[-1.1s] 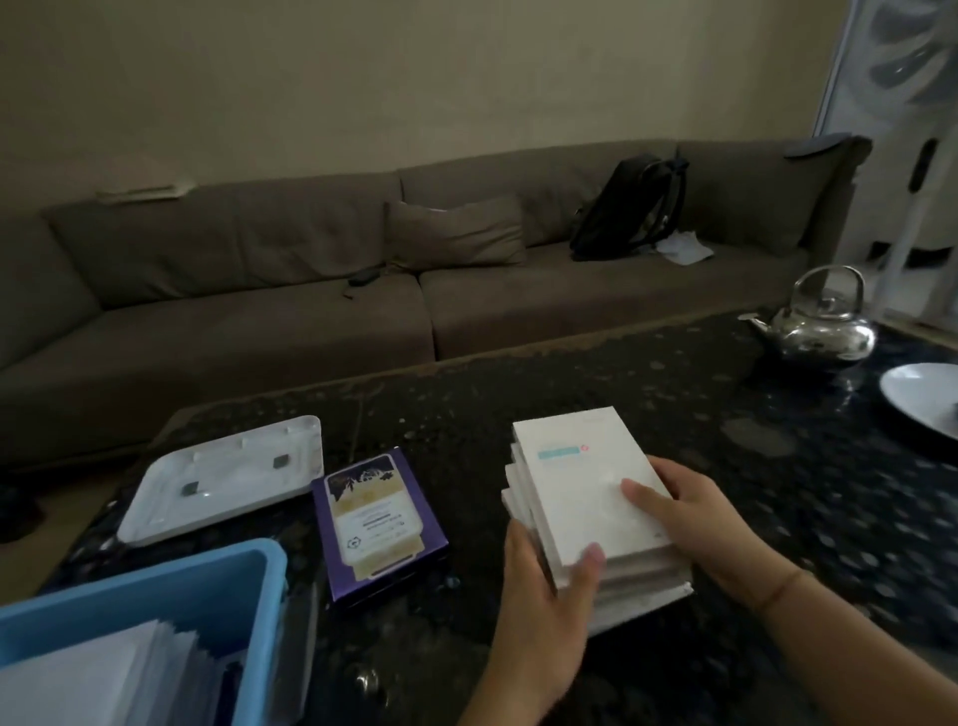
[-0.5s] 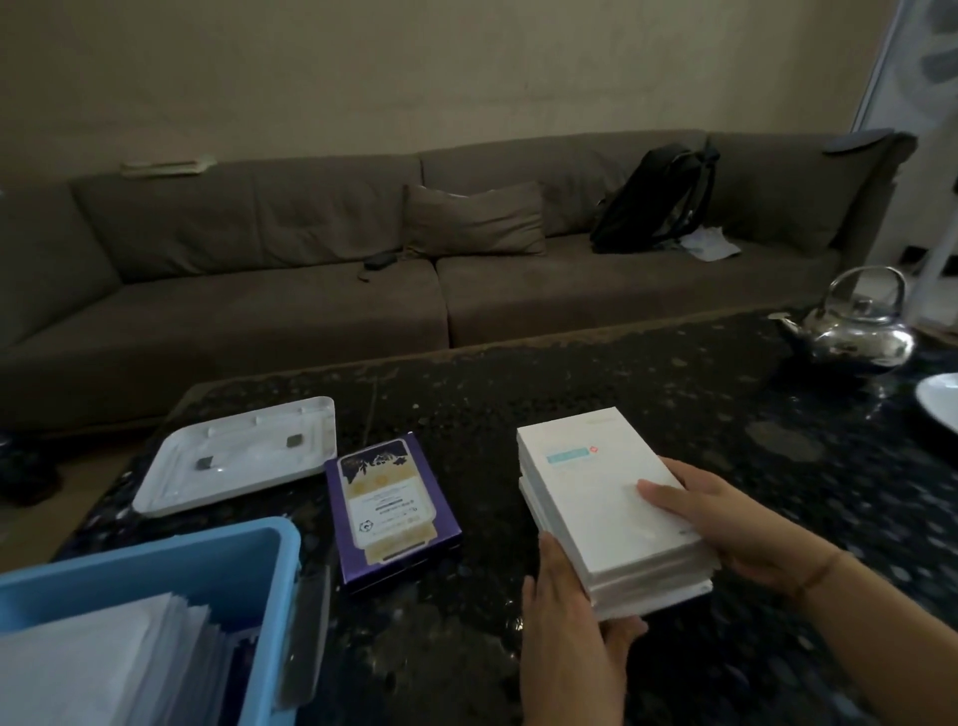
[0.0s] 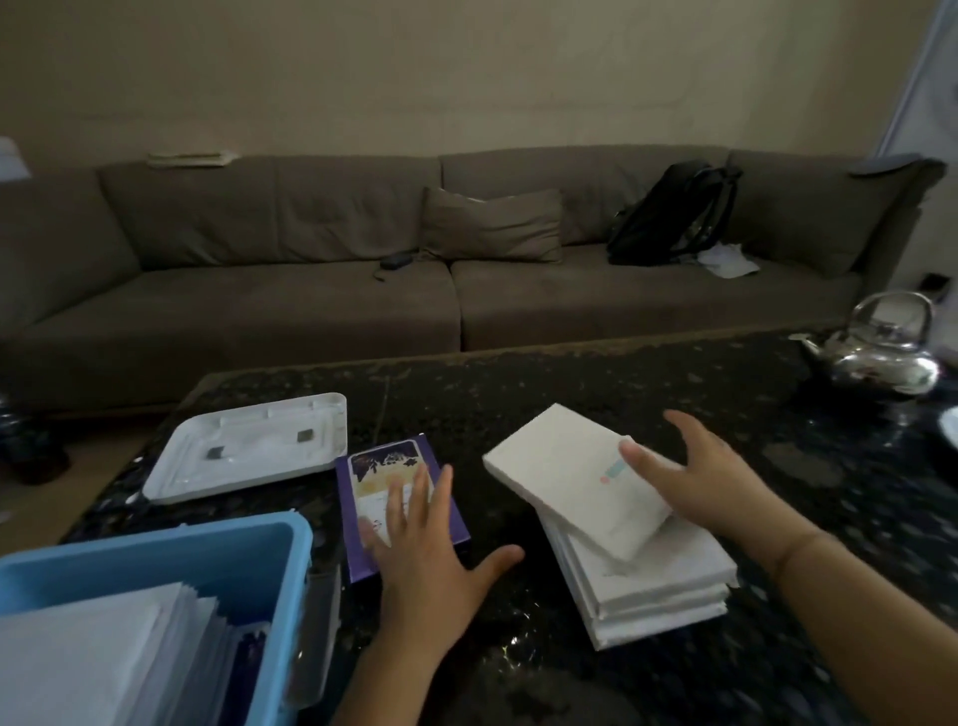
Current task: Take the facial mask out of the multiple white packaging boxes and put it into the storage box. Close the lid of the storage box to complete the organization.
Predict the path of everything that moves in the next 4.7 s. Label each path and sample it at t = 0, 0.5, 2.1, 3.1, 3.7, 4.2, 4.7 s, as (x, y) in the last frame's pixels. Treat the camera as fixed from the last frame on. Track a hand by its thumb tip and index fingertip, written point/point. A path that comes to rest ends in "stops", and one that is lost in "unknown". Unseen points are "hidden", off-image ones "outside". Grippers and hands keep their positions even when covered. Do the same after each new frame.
white facial mask box with teal label: (581, 477) (623, 495) (519, 567) stops
white storage box lid with gray handle: (251, 446) (251, 446) (169, 427) (118, 380) (59, 644) (86, 670) (105, 662)
left hand: (528, 542)/(447, 457) (692, 627)/(556, 487) (254, 416)/(286, 409) outside/(7, 424) outside outside outside
right hand: (617, 439)/(662, 415) (657, 484)/(641, 481) (296, 404)/(327, 397) (280, 365)/(262, 354) (240, 606)/(249, 551) (224, 663)/(231, 621) (255, 618)/(297, 582)

